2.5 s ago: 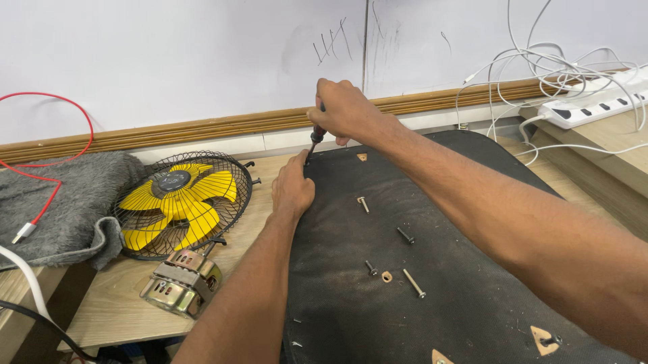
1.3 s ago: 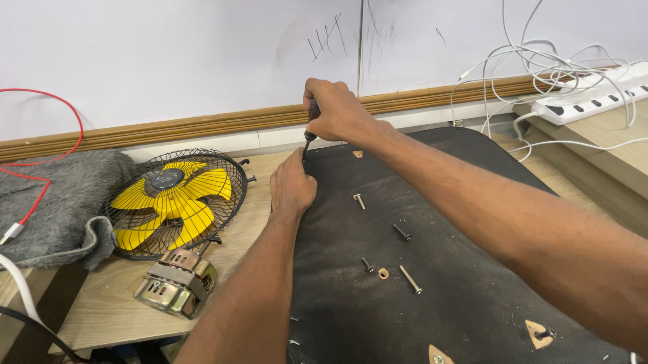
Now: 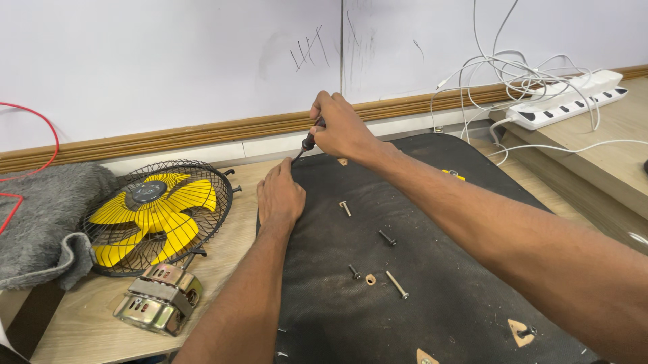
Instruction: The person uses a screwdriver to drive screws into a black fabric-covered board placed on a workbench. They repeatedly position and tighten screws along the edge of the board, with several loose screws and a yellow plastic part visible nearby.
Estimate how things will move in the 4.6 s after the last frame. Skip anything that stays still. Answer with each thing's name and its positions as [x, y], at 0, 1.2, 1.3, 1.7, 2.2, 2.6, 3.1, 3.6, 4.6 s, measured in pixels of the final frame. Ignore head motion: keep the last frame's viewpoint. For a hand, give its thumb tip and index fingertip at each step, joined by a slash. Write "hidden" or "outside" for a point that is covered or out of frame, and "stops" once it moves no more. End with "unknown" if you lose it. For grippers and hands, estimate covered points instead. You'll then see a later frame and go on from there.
dark-handled screwdriver: [311, 138] [297, 139] [293, 137] [309, 141] [314, 138] [313, 136] [310, 137] [316, 138] [314, 141]
left hand: [293, 184]/[286, 159] [299, 183]/[285, 160] [301, 182]/[283, 158] [309, 183]/[291, 158] [311, 186]/[298, 153] [301, 190]/[299, 153] [305, 187]/[296, 153] [304, 188]/[298, 154] [304, 187]/[300, 150]
right hand: [315, 128]/[318, 116] [293, 132]/[301, 115] [301, 140]/[295, 121] [303, 131]/[318, 125] [304, 121]/[323, 122] [319, 132]/[316, 114] [309, 137]/[309, 123] [314, 130]/[320, 117] [314, 122]/[318, 117]

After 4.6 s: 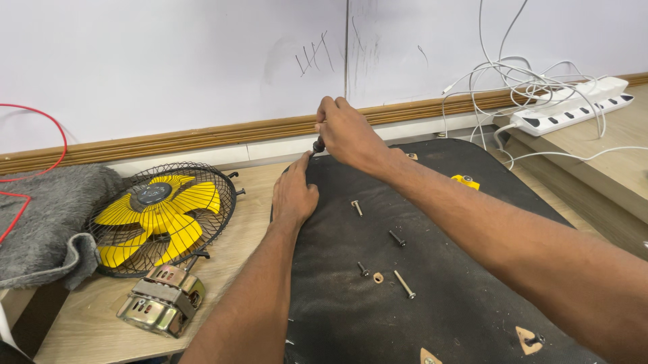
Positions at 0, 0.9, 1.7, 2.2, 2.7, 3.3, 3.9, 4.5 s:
dark-handled screwdriver: [320, 144] [324, 138] [325, 137] [318, 137] [316, 131] [305, 131] [304, 131] [311, 131]
left hand: [309, 189]/[305, 152] [313, 189]/[303, 156] [314, 190]/[304, 155] [313, 191]/[301, 155] [298, 197]/[287, 163] [298, 198]/[291, 167] [298, 202]/[293, 170] [300, 202]/[297, 172]
right hand: [320, 125]/[324, 120] [323, 136]/[326, 124] [315, 139]/[326, 121] [309, 116]/[326, 115] [311, 115]/[321, 110] [303, 121]/[311, 111] [299, 124]/[303, 112] [312, 132]/[309, 116]

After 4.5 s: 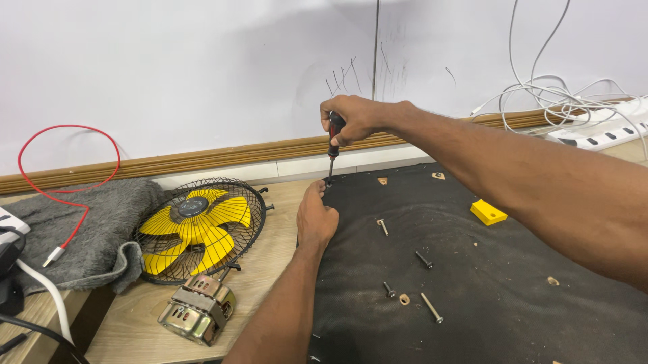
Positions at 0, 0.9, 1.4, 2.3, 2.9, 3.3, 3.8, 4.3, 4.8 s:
left hand: [323, 212]/[320, 183] [338, 146]/[336, 133] [333, 152]/[329, 142] [336, 146]/[328, 135] [344, 151]/[330, 141] [341, 155]/[339, 143] [342, 159]/[338, 148] [339, 159]/[331, 147] [341, 155]/[331, 150]
right hand: [335, 145]/[332, 129] [324, 131]/[338, 123] [321, 135]/[334, 130] [323, 140]/[332, 128] [332, 143]/[330, 132] [331, 128]/[347, 127] [342, 146]/[339, 137] [340, 149]/[343, 140] [336, 150]/[327, 142]

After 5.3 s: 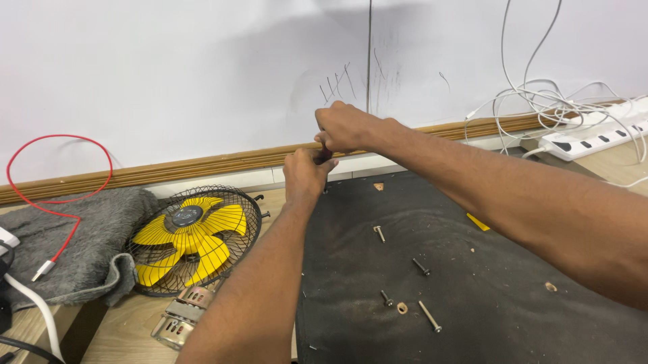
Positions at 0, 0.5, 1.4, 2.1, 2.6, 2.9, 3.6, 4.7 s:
right hand: [320, 139]/[333, 134] [333, 151]/[326, 153] [317, 145]/[323, 123] [313, 149]/[314, 131] [333, 146]/[324, 136] [322, 134]/[332, 126] [315, 147]/[323, 139] [312, 141]/[325, 131]

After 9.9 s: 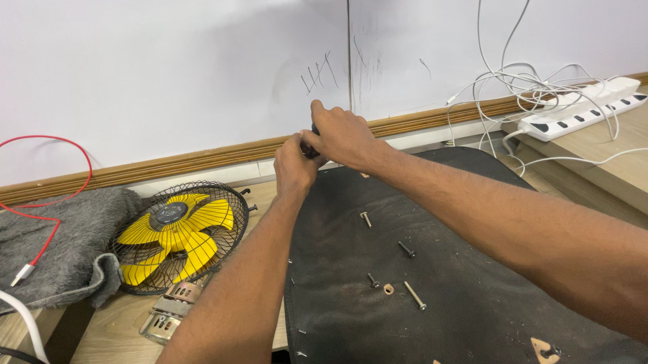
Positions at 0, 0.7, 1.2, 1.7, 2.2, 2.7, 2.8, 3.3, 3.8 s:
right hand: [305, 133]/[321, 127] [295, 141]/[320, 132] [309, 146]/[304, 133] [306, 141]/[317, 122] [312, 146]/[308, 123] [311, 140]/[309, 129] [310, 144]/[310, 132] [315, 151]/[307, 136] [292, 142]/[315, 132]

